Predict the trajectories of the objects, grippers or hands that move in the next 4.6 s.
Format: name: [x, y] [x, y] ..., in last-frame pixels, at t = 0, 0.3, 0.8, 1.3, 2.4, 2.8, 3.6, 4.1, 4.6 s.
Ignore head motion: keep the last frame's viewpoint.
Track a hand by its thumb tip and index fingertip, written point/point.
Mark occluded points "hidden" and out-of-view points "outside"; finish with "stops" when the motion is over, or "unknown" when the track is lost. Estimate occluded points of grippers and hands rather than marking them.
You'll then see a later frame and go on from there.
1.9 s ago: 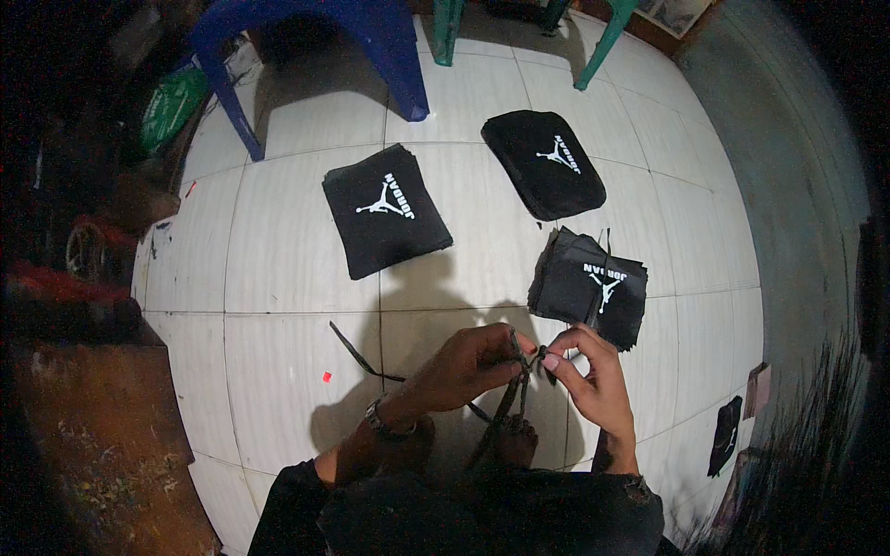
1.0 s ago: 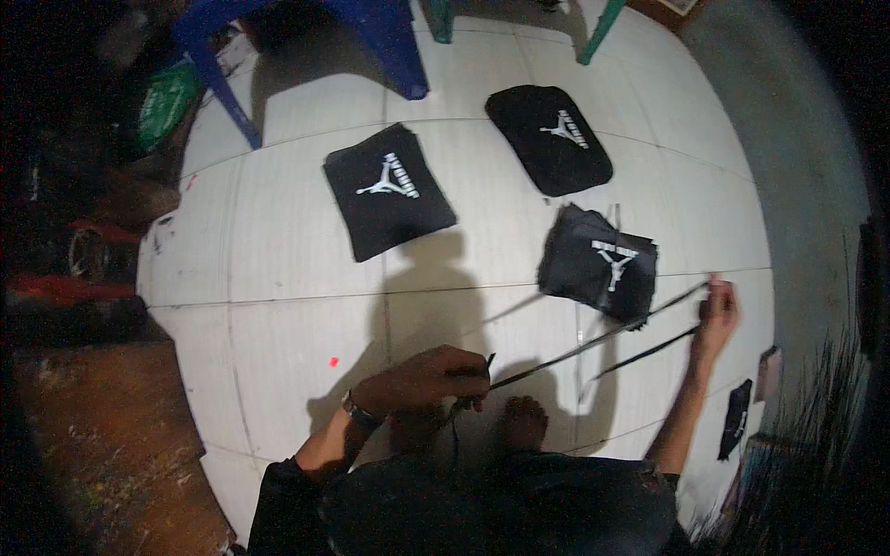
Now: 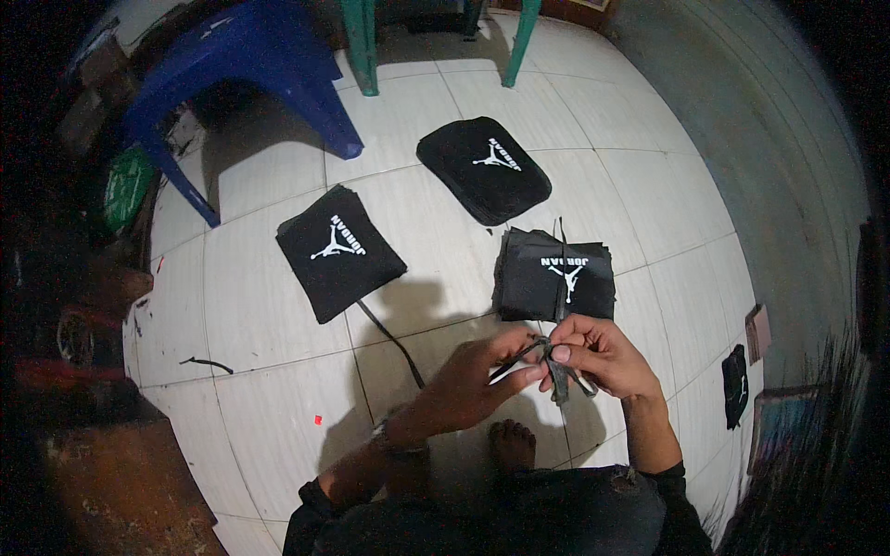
long black fabric strip: [548, 354] [538, 365] [531, 359] [529, 358] [533, 351] [528, 365] [528, 379] [518, 352] [513, 355]
left hand: [523, 362]/[523, 342] [515, 359]/[516, 364] [516, 366]/[516, 354] [517, 371]/[518, 351] [492, 346]/[483, 342] [508, 374]/[515, 371] [509, 383]/[504, 385] [509, 369]/[500, 362] [501, 370]/[495, 357]
right hand: [558, 351]/[556, 354] [550, 369]/[556, 375] [545, 371]/[550, 360] [545, 377]/[544, 361] [550, 375]/[540, 356] [549, 382]/[531, 360] [533, 385]/[528, 378] [520, 368]/[525, 361] [524, 373]/[528, 367]

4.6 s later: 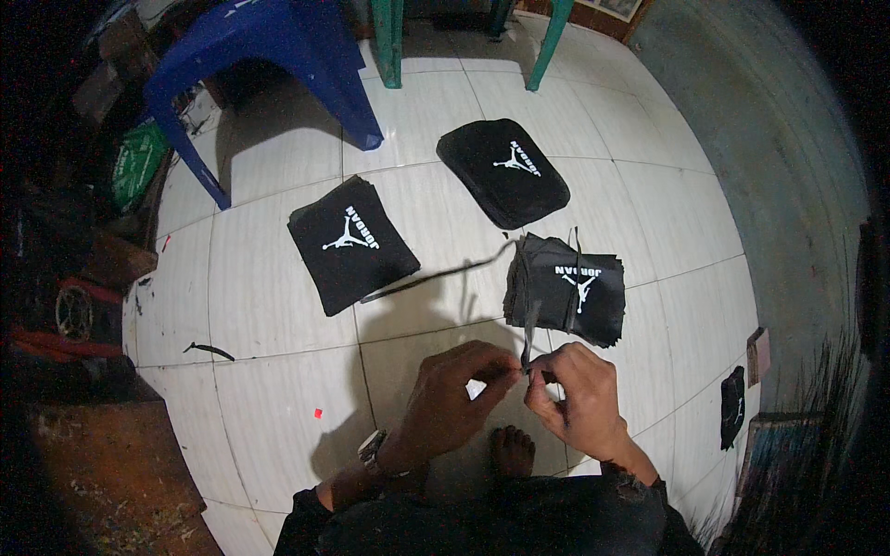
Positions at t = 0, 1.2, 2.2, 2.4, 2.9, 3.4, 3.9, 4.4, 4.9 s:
long black fabric strip: [527, 364] [512, 350] [510, 352] [504, 346] [503, 344] [495, 380] [509, 365] [506, 355] [545, 355]
left hand: [515, 379]/[510, 365] [496, 354]/[491, 350] [491, 361]/[491, 344] [489, 359]/[488, 346] [488, 353]/[482, 355] [490, 363]/[483, 363] [495, 357]/[487, 358] [482, 332]/[484, 331] [482, 368]/[487, 378]
right hand: [536, 383]/[541, 377] [518, 357]/[523, 349] [528, 362]/[526, 353] [537, 357]/[538, 344] [522, 379]/[518, 370] [512, 382]/[515, 369] [521, 354]/[523, 344] [522, 345]/[516, 338] [602, 316]/[610, 333]

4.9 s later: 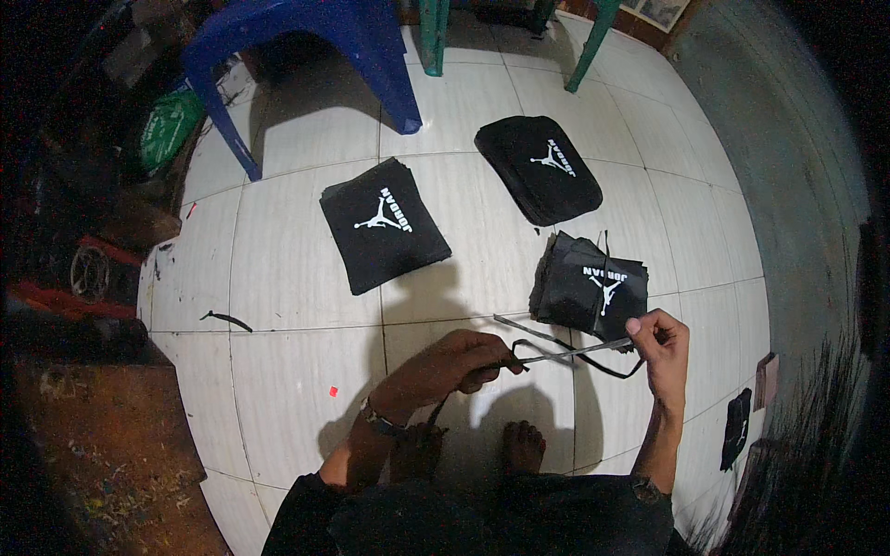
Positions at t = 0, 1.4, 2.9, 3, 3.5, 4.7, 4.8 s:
long black fabric strip: [570, 352] [480, 349] [506, 408] [506, 408] [494, 397] [264, 444] [193, 337]
long black fabric strip: hidden hidden hidden hidden hidden [592, 474] [613, 448]
left hand: [508, 358]/[511, 370] [233, 315]/[233, 324] [510, 370]/[505, 369] [510, 370]/[505, 369] [501, 362]/[500, 360] [94, 270]/[79, 273] [102, 241]/[75, 240]
right hand: [628, 319]/[633, 337] [709, 350]/[708, 357] [521, 364]/[521, 352] [515, 365]/[514, 355] [516, 362]/[514, 362] [759, 403]/[764, 398] [755, 387]/[764, 377]

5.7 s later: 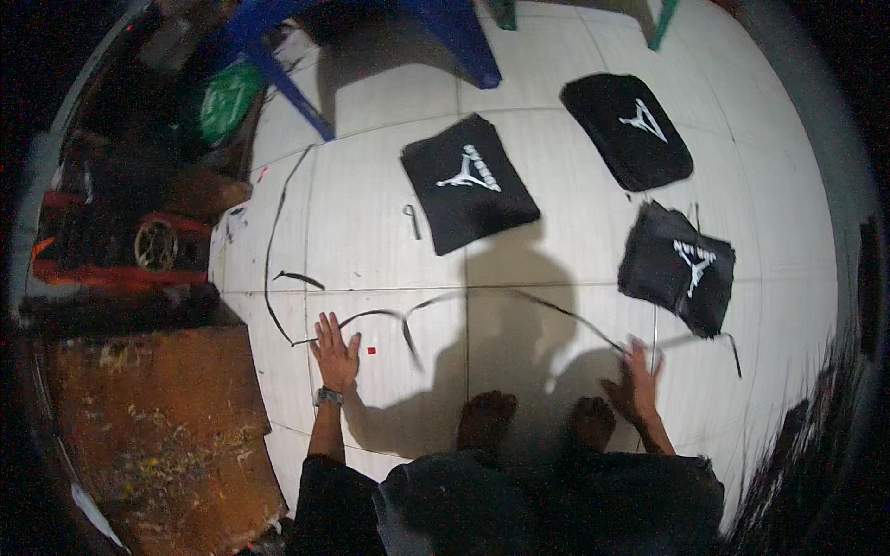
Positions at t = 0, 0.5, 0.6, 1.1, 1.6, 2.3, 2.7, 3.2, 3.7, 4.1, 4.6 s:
stack of black Jordan-logo fabric panels: [469, 183] [469, 183] [469, 183] [469, 183] [466, 183] [401, 254] [417, 313] [424, 311] [535, 313] stops
long black fabric strip: [295, 342] [296, 349] [288, 359] [334, 322] [334, 322] [334, 322] [334, 322] [354, 320] [447, 310] [537, 360] [515, 329]
long black fabric strip: [591, 328] [610, 390] [638, 394] [683, 367] stops
left hand: [357, 335]/[331, 315] [357, 317]/[318, 310] [332, 315]/[298, 320] [427, 239]/[419, 244] [447, 204]/[451, 209] [362, 308]/[341, 288] [395, 349]/[377, 330] [348, 322]/[347, 314] [443, 316]/[449, 328] [539, 398]/[541, 390] [534, 348]/[545, 344]
right hand: [612, 384]/[626, 350] [717, 412]/[736, 407] [719, 412]/[738, 409] [613, 251]/[611, 236] [491, 183]/[517, 187] [436, 288]/[447, 273] [436, 327]/[452, 319] [525, 310]/[523, 307] [600, 334]/[592, 340] [552, 348]/[544, 355] [550, 329]/[557, 356]

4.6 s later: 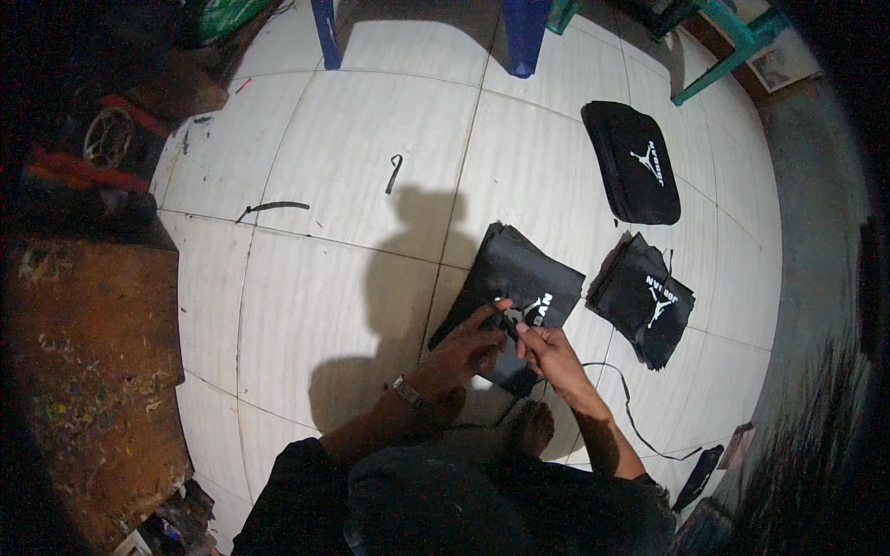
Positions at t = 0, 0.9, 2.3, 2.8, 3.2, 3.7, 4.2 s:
long black fabric strip: [509, 321] [529, 327] [547, 331] [533, 317] [564, 329] [557, 333] [544, 315]
left hand: [497, 342]/[507, 341] [506, 345]/[513, 304] [523, 296]/[518, 302] [474, 287]/[469, 297] [523, 332]/[512, 330] [516, 350]/[529, 336] [475, 297]/[483, 268]
right hand: [520, 327]/[519, 355] [525, 323]/[525, 341] [518, 348]/[511, 346] [547, 339]/[542, 350] [527, 341]/[518, 335] [532, 336]/[516, 351] [578, 323]/[591, 301]

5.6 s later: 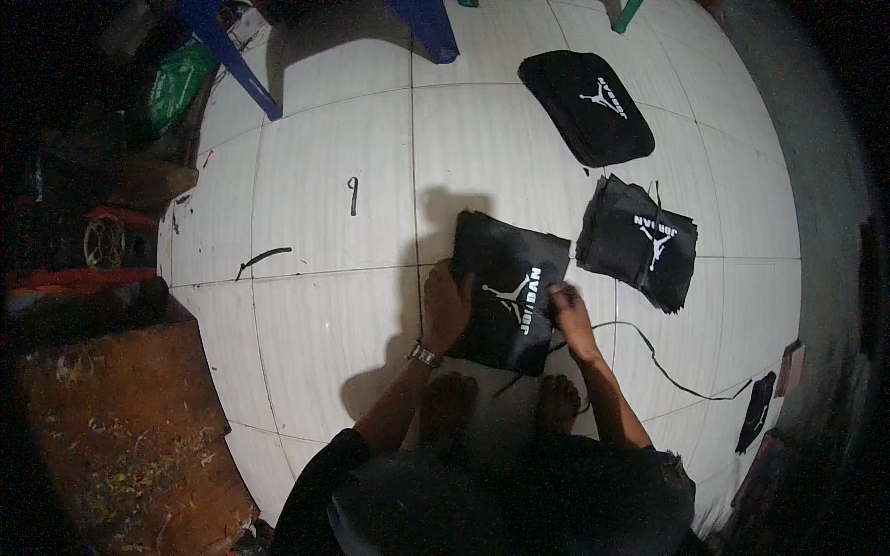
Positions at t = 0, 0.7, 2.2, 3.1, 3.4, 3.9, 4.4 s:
stack of black Jordan-logo fabric panels: [508, 293] [493, 302] [452, 297] [459, 298] [459, 294] [462, 293] [481, 289]
long black fabric strip: [515, 300] [494, 304] [443, 301] [455, 304] [459, 299] [460, 298] [482, 296]
left hand: [468, 278]/[448, 259] [502, 240]/[499, 228] [418, 249]/[403, 251] [435, 345]/[428, 342] [500, 339]/[495, 337] [504, 362]/[496, 350] [525, 349]/[523, 344]
right hand: [546, 283]/[558, 272] [543, 231]/[541, 234] [520, 355]/[513, 349] [498, 328]/[491, 342] [493, 317]/[492, 340] [507, 325]/[513, 336] [527, 325]/[524, 329]

